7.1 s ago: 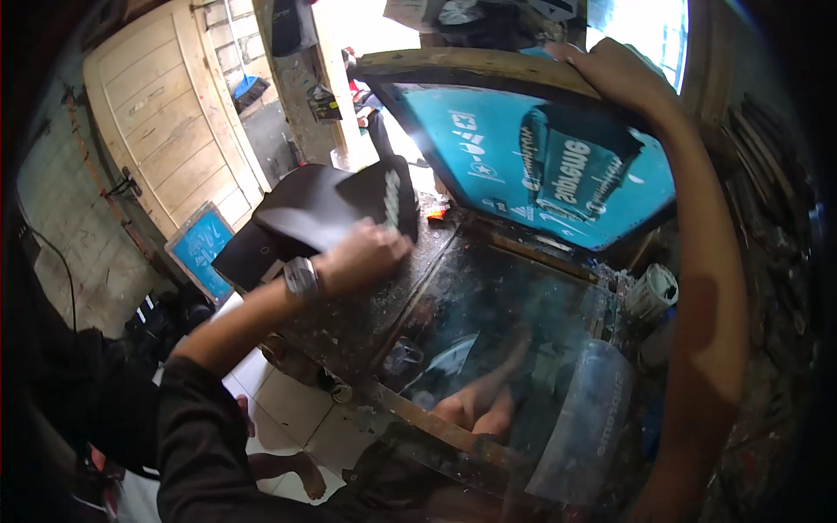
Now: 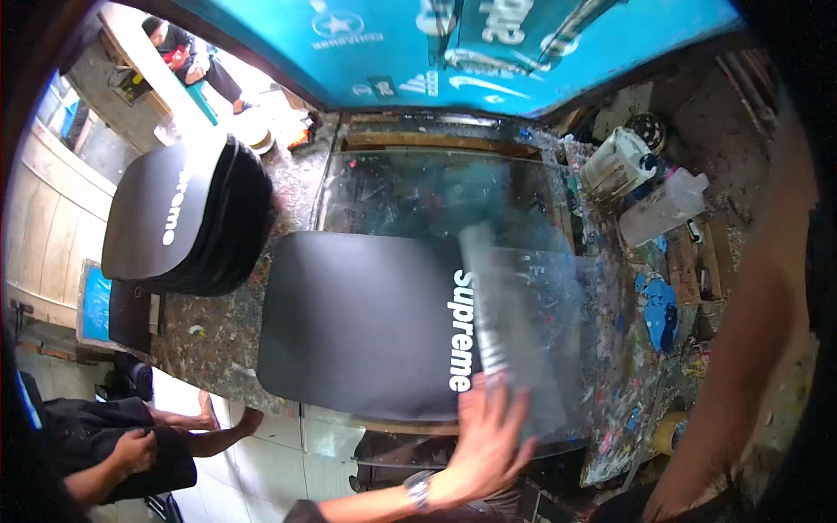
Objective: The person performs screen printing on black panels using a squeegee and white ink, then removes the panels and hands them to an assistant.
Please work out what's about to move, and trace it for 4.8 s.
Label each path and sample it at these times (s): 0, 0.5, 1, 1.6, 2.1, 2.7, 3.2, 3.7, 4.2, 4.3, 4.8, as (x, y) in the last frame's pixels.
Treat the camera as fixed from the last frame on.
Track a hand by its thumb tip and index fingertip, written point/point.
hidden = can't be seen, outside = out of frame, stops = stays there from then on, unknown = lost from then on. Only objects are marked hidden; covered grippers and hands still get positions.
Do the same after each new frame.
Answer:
wooden screen printing frame with blue mesh: hidden (450, 310) (440, 292) (431, 286) (424, 279) (436, 278) (446, 290) (435, 316) (472, 15) outside outside
small wooden squeegee: hidden (497, 427) (465, 401) (462, 280) (472, 255) (470, 323) (460, 399) (454, 432) hidden hidden hidden
clear plastic film with Supreme logo: (523, 333) (607, 350) stops
left hand: (519, 430)/(517, 395) (313, 407)/(304, 383) (380, 440)/(373, 417) (379, 438)/(373, 414) (388, 440)/(378, 415) (381, 450)/(375, 420) (388, 431)/(373, 411) (362, 445)/(333, 421) (527, 459)/(529, 415) (445, 419)/(420, 381) (328, 358)/(308, 332)

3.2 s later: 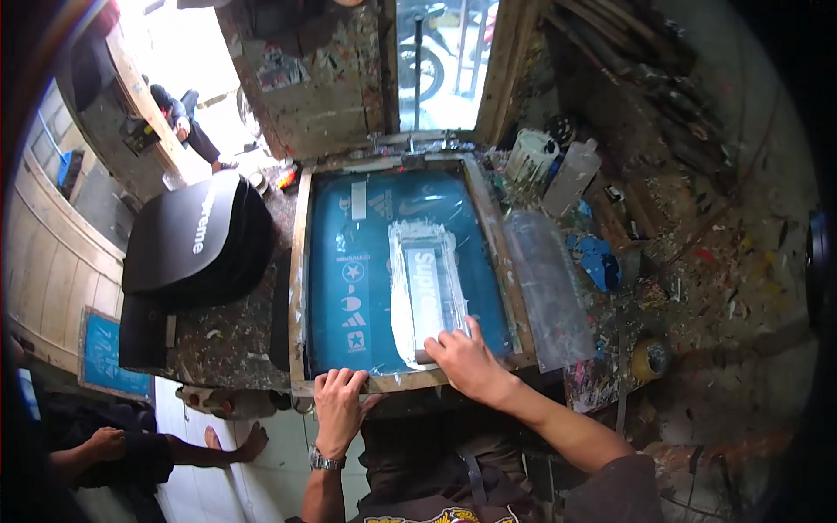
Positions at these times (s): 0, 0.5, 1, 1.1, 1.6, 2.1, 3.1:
wooden screen printing frame with blue mesh: (403, 268) (389, 259) (368, 99) (386, 78) (348, 67) (354, 65) (339, 82)
small wooden squeegee: (433, 353) (421, 344) outside hidden hidden hidden hidden
clear plastic film with Supreme logo: (547, 288) (547, 288) (547, 288) (547, 288) (547, 288) (547, 288) (508, 278)
black Supreme panel: (279, 311) (279, 311) (279, 311) (279, 311) (366, 304) (250, 244) (150, 281)
left hand: (381, 395)/(365, 377) (356, 380)/(331, 360) (503, 391)/(493, 353) (425, 372)/(397, 340) (323, 345)/(304, 325) (163, 162)/(182, 147) (547, 370)/(568, 337)
right hand: (443, 358)/(431, 345) (404, 360)/(434, 338) outside/(428, 11) outside outside outside outside

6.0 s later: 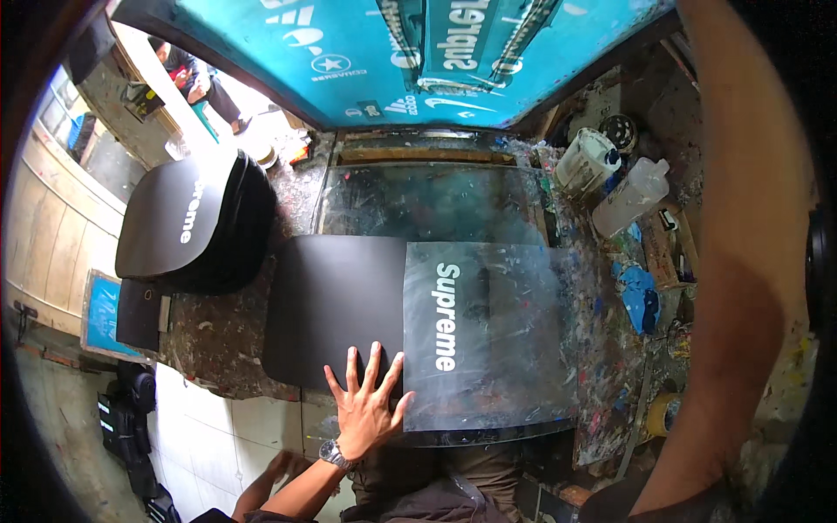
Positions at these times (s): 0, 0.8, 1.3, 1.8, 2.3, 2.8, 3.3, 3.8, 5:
wooden screen printing frame with blue mesh: hidden (420, 275) (415, 278) (414, 278) (413, 283) (409, 274) (414, 277) (417, 284) (416, 42)
small wooden squeegee: hidden (460, 354) (456, 238) (471, 278) (470, 357) (442, 232) (441, 342) (438, 380) hidden
black Supreme panel: (369, 314) (279, 311) (279, 311) (279, 311) (279, 311) (279, 311) (279, 311) (279, 311) (378, 313)
left hand: (408, 395)/(400, 358) (320, 370)/(317, 344) (378, 421)/(367, 400) (384, 425)/(368, 404) (385, 422)/(369, 397) (384, 425)/(369, 402) (376, 433)/(367, 404) (375, 409)/(362, 390) (306, 366)/(274, 348)

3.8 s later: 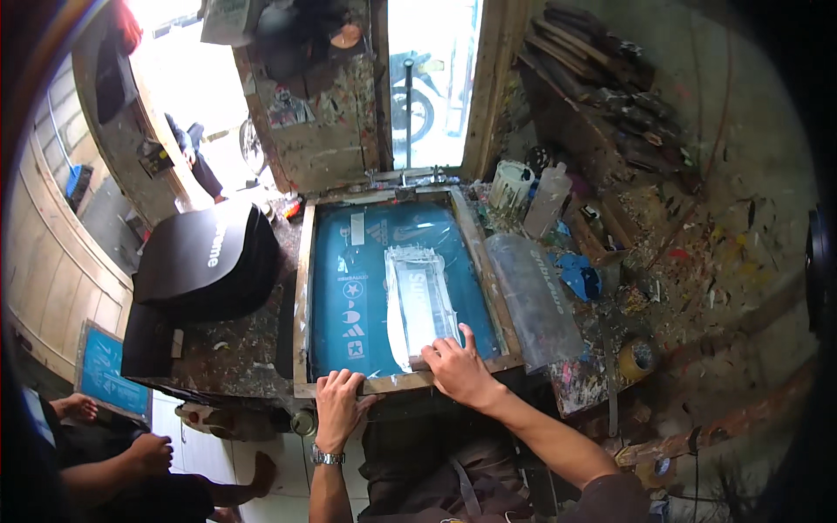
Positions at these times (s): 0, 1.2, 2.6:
wooden screen printing frame with blue mesh: (396, 288) (382, 125) (365, 111)
black Supreme panel: (285, 329) (369, 326) (178, 255)
left hand: (377, 397)/(363, 381) (313, 376)/(284, 364) (101, 252)/(96, 258)
right hand: (435, 367)/(424, 353) (379, 31)/(406, 37) (408, 19)/(423, 24)

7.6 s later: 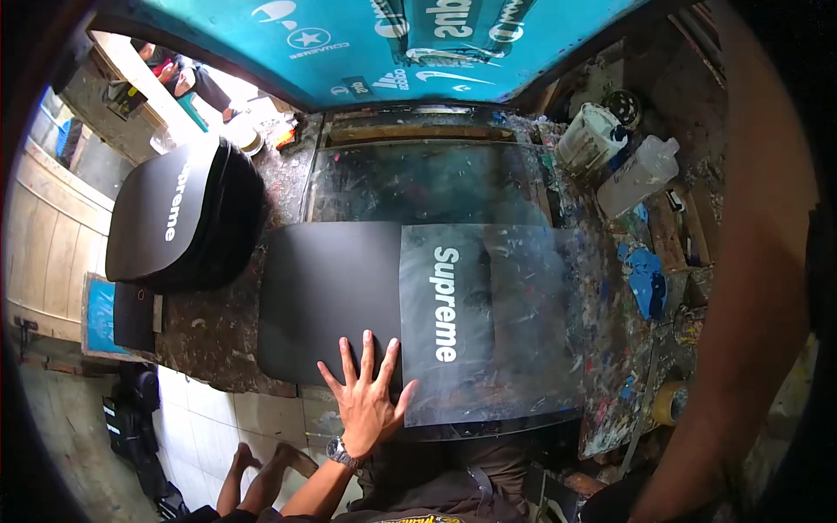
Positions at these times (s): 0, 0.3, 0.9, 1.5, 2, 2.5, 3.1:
wooden screen printing frame with blue mesh: hidden (404, 18) (396, 19) (394, 7) (419, 258) (413, 270) (409, 267)
small wooden squeegee: hidden hidden hidden hidden (455, 296) (439, 370) (440, 361)
clear plastic film with Supreme logo: (487, 323) (487, 323) (487, 323) (509, 326) (649, 360) stops
black Supreme panel: (366, 307) (371, 342) stops
left hand: (413, 386)/(394, 344) (434, 395)/(441, 361) (440, 428)/(404, 391) (508, 453)/(472, 395) (262, 323)/(216, 251) (374, 420)/(361, 395) (369, 420)/(361, 393)

